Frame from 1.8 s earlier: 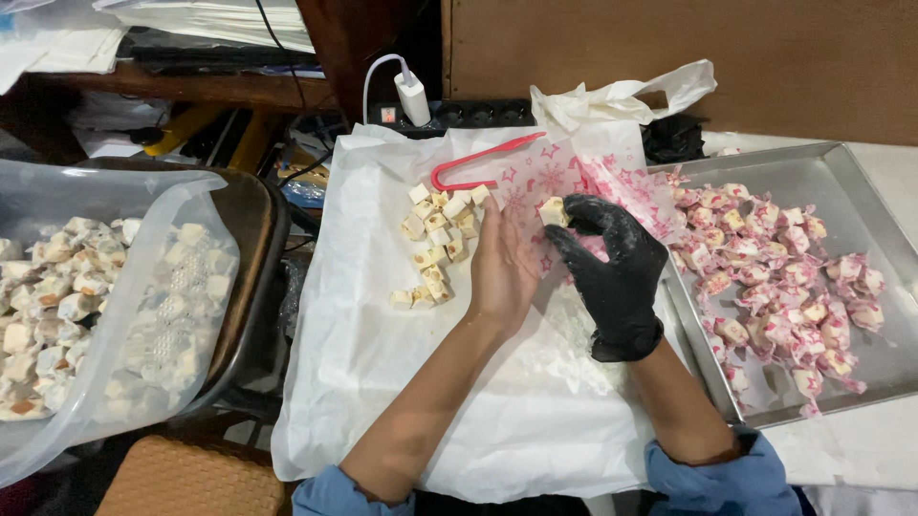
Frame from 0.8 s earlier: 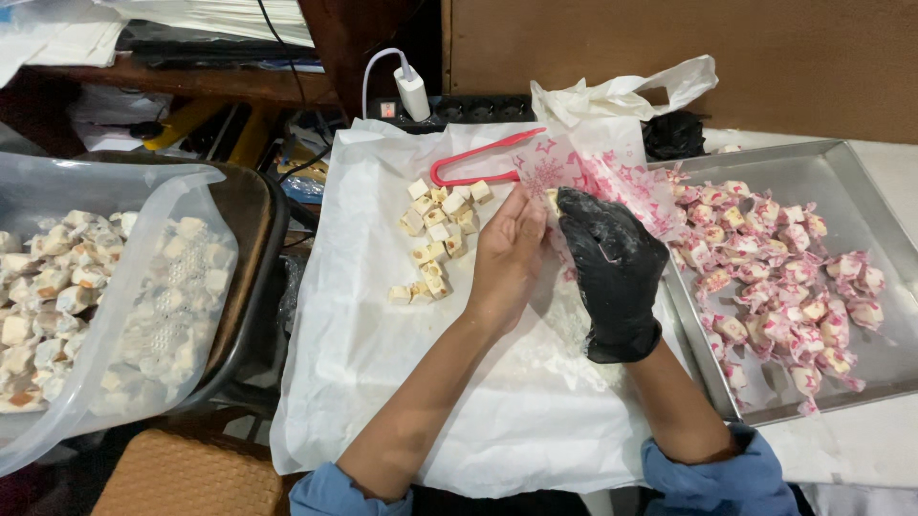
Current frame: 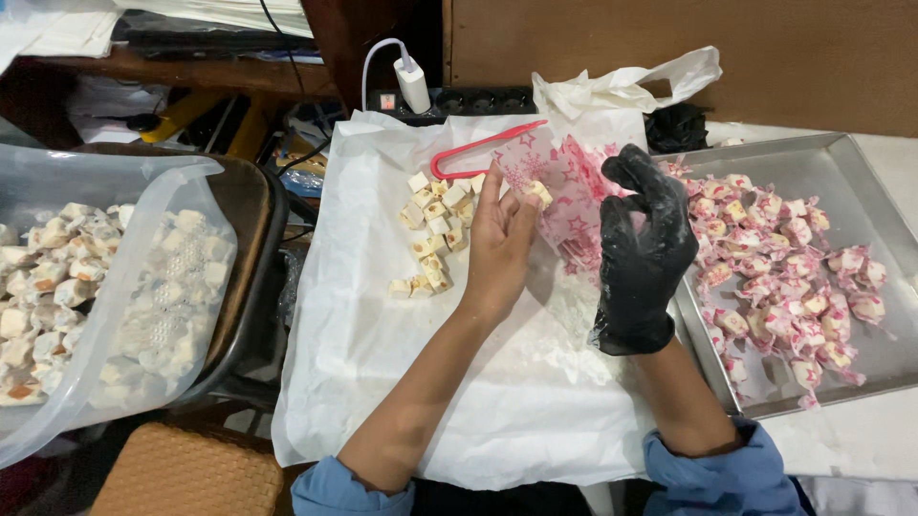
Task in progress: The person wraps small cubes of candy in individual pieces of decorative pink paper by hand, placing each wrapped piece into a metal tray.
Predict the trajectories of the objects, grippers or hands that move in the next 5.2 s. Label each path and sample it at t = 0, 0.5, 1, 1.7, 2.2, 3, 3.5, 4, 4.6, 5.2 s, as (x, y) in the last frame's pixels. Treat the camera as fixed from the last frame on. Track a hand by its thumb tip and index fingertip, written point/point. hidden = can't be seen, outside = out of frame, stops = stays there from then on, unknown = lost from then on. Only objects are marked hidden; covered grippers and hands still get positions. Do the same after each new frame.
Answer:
cream candy cube: (538, 193) (535, 192) (542, 196) (529, 197) (540, 195) (550, 201) (557, 199) (563, 205) (561, 201) (563, 197)
pink star-patterned wrapper: (538, 175) (525, 175) (532, 180) (518, 180) (525, 180) (549, 188) (551, 187) (562, 183) stops
left hand: (528, 210)/(499, 166) (530, 210)/(493, 170) (546, 207)/(498, 165) (521, 210)/(474, 182) (538, 204)/(486, 174) (540, 210)/(555, 185) (530, 206)/(556, 195) (558, 214)/(544, 180) (553, 207)/(546, 202) (550, 208)/(547, 193)
right hand: (612, 191)/(632, 153) (551, 222)/(573, 190) (554, 212)/(607, 161) (559, 218)/(585, 182) (536, 225)/(567, 195) (547, 212)/(576, 192) (556, 208)/(572, 193) (568, 193)/(576, 182) (556, 212)/(575, 185) (545, 215)/(565, 190)

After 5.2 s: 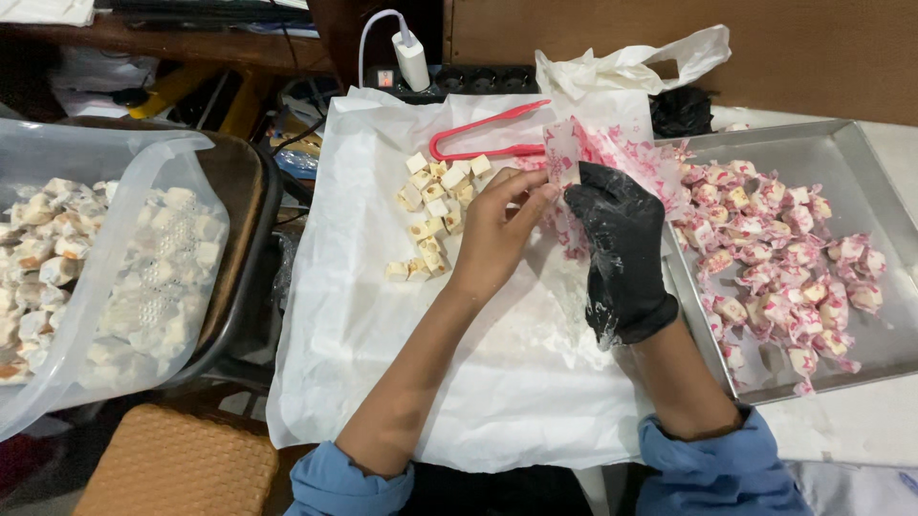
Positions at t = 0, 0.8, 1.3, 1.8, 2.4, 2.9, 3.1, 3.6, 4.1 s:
cream candy cube: (567, 178) (559, 185) (557, 187) (555, 194) (566, 188) (561, 203) (562, 203) (560, 204) (556, 214)
pink star-patterned wrapper: (562, 166) (567, 171) (564, 170) (574, 191) (567, 191) (561, 205) (562, 205) (557, 205) (551, 215)
left hand: (553, 189)/(551, 173) (556, 193)/(554, 163) (560, 196)/(551, 168) (559, 209)/(556, 183) (573, 211)/(558, 167) (565, 228)/(560, 188) (572, 225)/(566, 189) (567, 221)/(564, 193) (553, 223)/(565, 204)
right hand: (548, 197)/(568, 170) (551, 189)/(576, 168) (566, 192)/(583, 177) (539, 209)/(575, 179) (556, 219)/(592, 169) (574, 223)/(593, 183) (589, 231)/(604, 184) (580, 213)/(593, 184) (567, 211)/(574, 191)

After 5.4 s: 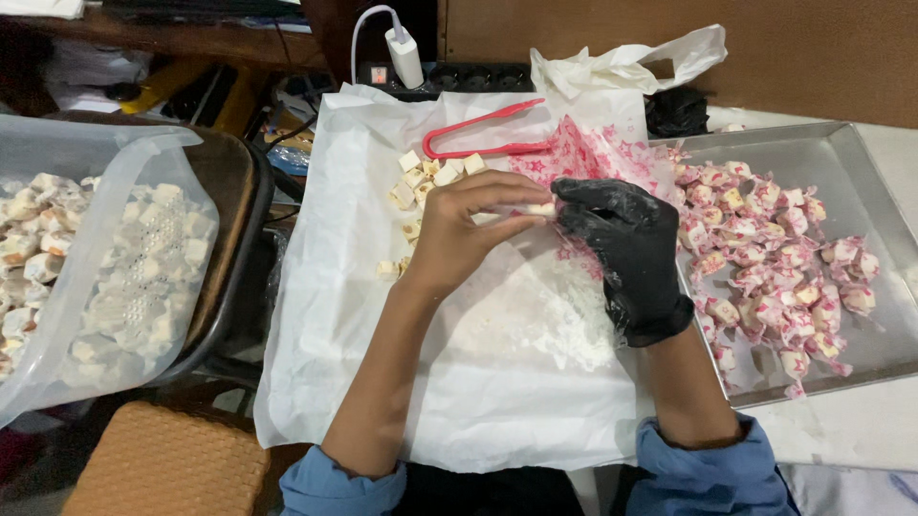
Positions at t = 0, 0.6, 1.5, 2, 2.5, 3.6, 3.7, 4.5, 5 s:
cream candy cube: (542, 209) (535, 215) (538, 230) (540, 207) (550, 212) (561, 192) (561, 190) (563, 202) (551, 196)
pink star-patterned wrapper: (539, 209) (532, 215) (535, 230) (533, 206) (538, 212) (540, 180) (541, 179) (546, 184) (556, 194)
left hand: (546, 225)/(548, 200) (535, 232)/(539, 204) (539, 240)/(552, 223) (541, 222)/(534, 188) (547, 235)/(553, 195) (552, 213)/(510, 145) (555, 212)/(508, 144) (561, 218)/(509, 152) (539, 212)/(545, 183)
right hand: (561, 215)/(573, 184) (551, 224)/(554, 212) (559, 222)/(558, 207) (558, 217)/(568, 190) (567, 215)/(581, 185) (575, 199)/(613, 184) (577, 198)/(616, 176) (566, 212)/(590, 183) (555, 198)/(574, 178)

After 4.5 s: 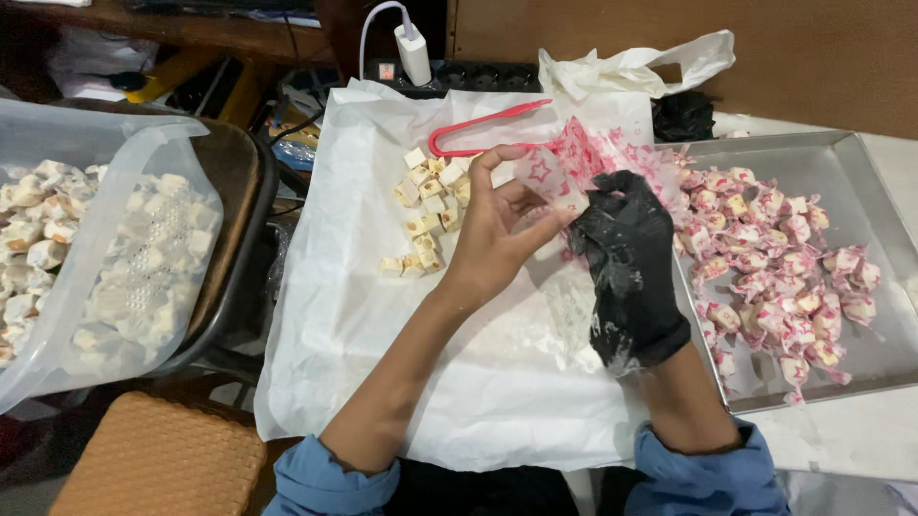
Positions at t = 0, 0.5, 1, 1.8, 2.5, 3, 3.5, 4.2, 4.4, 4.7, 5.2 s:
cream candy cube: (572, 204) (561, 196) (553, 210) (545, 201) (540, 204) (537, 210) (534, 207) (542, 206) stops
pink star-patterned wrapper: (555, 185) (566, 195) (576, 211) (564, 201) (543, 207) (537, 210) (533, 207) (539, 206) stops
left hand: (570, 219)/(520, 152) (549, 212)/(556, 183) (566, 229)/(562, 195) (564, 222)/(557, 174) (562, 217)/(559, 195) (560, 225)/(556, 203) (558, 224)/(554, 188) (562, 224)/(557, 173) (558, 215)/(551, 175) (555, 216)/(548, 181) (550, 217)/(544, 192)
right hand: (574, 213)/(599, 185) (565, 199)/(584, 180) (555, 212)/(581, 188) (560, 217)/(582, 181) (563, 224)/(586, 194) (562, 220)/(578, 199) (557, 226)/(571, 210) (567, 220)/(585, 194) (555, 210)/(571, 200) (583, 217)/(581, 184) (559, 231)/(573, 197)

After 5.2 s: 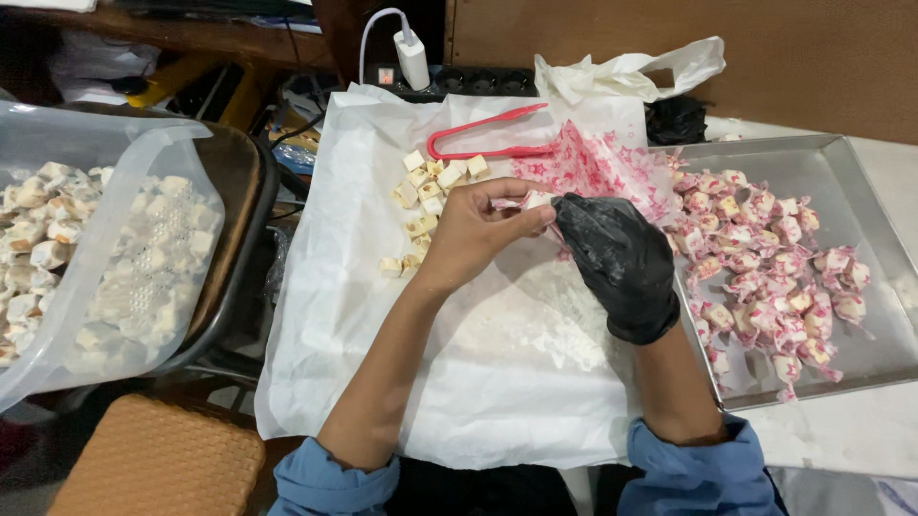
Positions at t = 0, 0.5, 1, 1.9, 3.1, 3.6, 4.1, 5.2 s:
left hand: (548, 218)/(542, 193) (553, 222)/(546, 186) (554, 226)/(554, 183) (544, 209)/(532, 167) (551, 218)/(551, 181) (550, 221)/(551, 173) (539, 218)/(542, 161) (560, 228)/(535, 153)
right hand: (557, 231)/(571, 198) (557, 210)/(578, 199) (562, 217)/(584, 175) (557, 218)/(595, 188) (569, 215)/(623, 190) (559, 212)/(616, 170) (554, 217)/(595, 166) (570, 224)/(580, 191)

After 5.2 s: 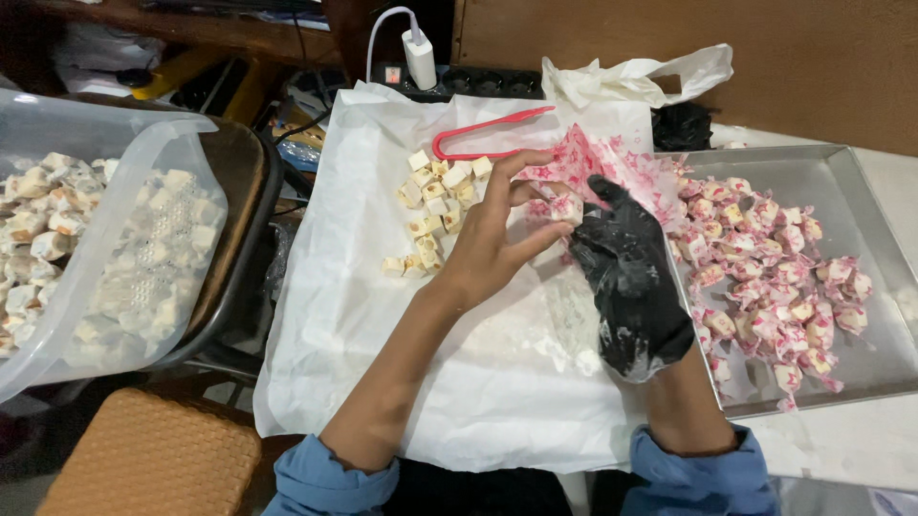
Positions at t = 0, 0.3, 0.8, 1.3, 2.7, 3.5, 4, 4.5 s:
cream candy cube: (567, 208) (567, 207) (572, 203) (541, 186) (564, 202) (560, 211) (557, 208) hidden
pink star-patterned wrapper: (564, 206) (565, 205) (570, 202) (541, 186) (564, 202) (560, 211) (555, 205) hidden
left hand: (572, 231)/(549, 155) (568, 228)/(548, 162) (568, 217)/(543, 170) (530, 195)/(508, 148) (547, 202)/(551, 182) (546, 207)/(544, 186) (543, 199)/(534, 160) (483, 163)/(487, 133)
right hand: (579, 227)/(590, 194) (589, 214)/(607, 178) (583, 220)/(618, 187) (601, 212)/(610, 159) (582, 205)/(625, 169) (571, 224)/(606, 160) (555, 212)/(561, 182) (732, 201)/(698, 141)

